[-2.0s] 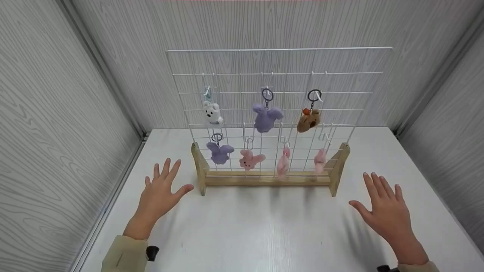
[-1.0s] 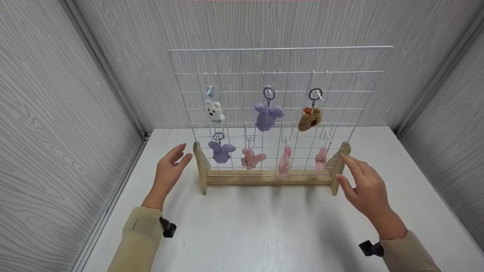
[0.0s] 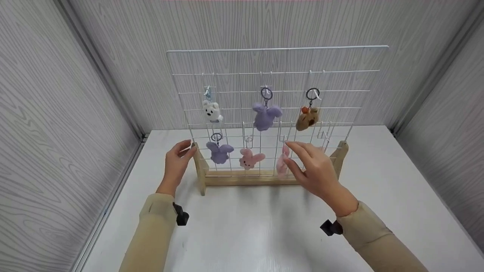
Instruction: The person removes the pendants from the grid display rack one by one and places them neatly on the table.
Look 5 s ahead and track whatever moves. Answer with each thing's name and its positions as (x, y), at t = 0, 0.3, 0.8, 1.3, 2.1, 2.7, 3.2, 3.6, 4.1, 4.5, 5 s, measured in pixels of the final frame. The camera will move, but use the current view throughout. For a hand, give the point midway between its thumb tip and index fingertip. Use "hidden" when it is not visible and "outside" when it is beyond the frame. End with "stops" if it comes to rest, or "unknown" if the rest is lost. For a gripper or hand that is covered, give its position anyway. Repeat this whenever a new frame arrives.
white bear keychain: (213, 112) (213, 112) (213, 112) (213, 112) (213, 112) (213, 112) (211, 112) (211, 115) (213, 118) (218, 130) (221, 151)
right hand: (281, 147) (270, 141) (255, 136) (239, 122) (216, 95) (204, 90) (202, 92) (200, 93) (202, 95) (206, 107) (212, 130)

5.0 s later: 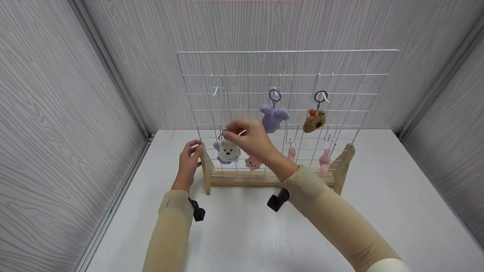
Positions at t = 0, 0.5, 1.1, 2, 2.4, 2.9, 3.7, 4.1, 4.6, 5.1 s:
white bear keychain: (228, 152) (230, 168) (232, 182) (231, 214) (227, 225) (226, 227) (228, 220) stops
right hand: (220, 130) (223, 149) (225, 167) (224, 199) (220, 212) (218, 213) (221, 200) (224, 198) (227, 196) (233, 191)

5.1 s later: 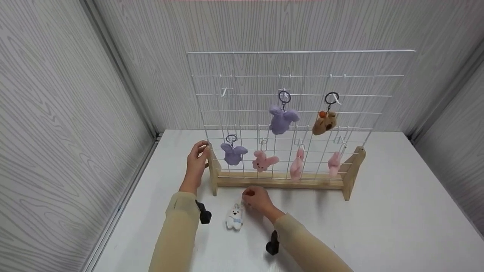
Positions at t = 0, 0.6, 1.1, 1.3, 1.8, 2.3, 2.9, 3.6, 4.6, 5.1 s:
purple bunny keychain: (281, 120) (281, 120) (281, 120) (281, 120) (281, 120) (281, 120) (281, 120) (281, 121) (282, 127) (283, 135)
right hand: (240, 192) (242, 189) (246, 186) (252, 182) (263, 169) (284, 141) (296, 104) (285, 90) (284, 95) (286, 104)

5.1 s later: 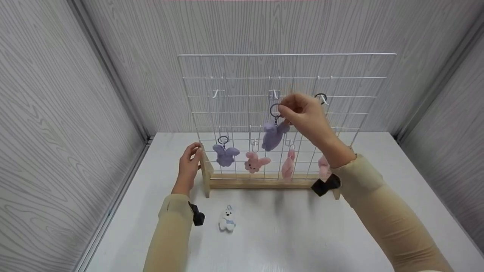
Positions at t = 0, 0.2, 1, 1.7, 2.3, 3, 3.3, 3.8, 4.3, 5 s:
purple bunny keychain: (274, 136) (271, 142) (264, 170) (261, 192) (258, 205) (252, 222) (250, 229) (248, 228) (247, 224) (246, 222)
right hand: (276, 105) (276, 112) (267, 145) (262, 167) (258, 183) (252, 202) (249, 209) (247, 208) (247, 201) (244, 198)

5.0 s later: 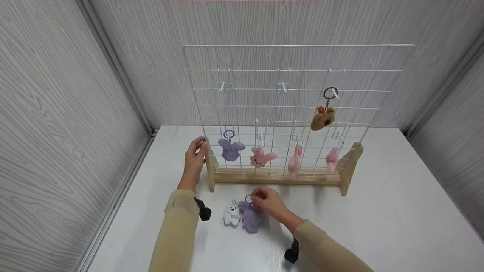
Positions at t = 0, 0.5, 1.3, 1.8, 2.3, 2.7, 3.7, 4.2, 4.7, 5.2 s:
right hand: (248, 193) (250, 193) (251, 192) (256, 192) (262, 193) (263, 194) (294, 173) (308, 163) (320, 148) (330, 130)

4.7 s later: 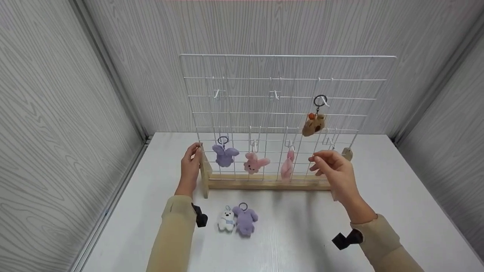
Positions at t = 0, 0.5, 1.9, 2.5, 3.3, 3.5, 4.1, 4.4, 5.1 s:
brown capybara keychain: (314, 125) (314, 125) (313, 124) (314, 129) (321, 138) (324, 140) (307, 164) (298, 175) (288, 202)
right hand: (311, 153) (320, 135) (320, 99) (322, 102) (331, 106) (329, 112) (310, 140) (301, 153) (289, 179)

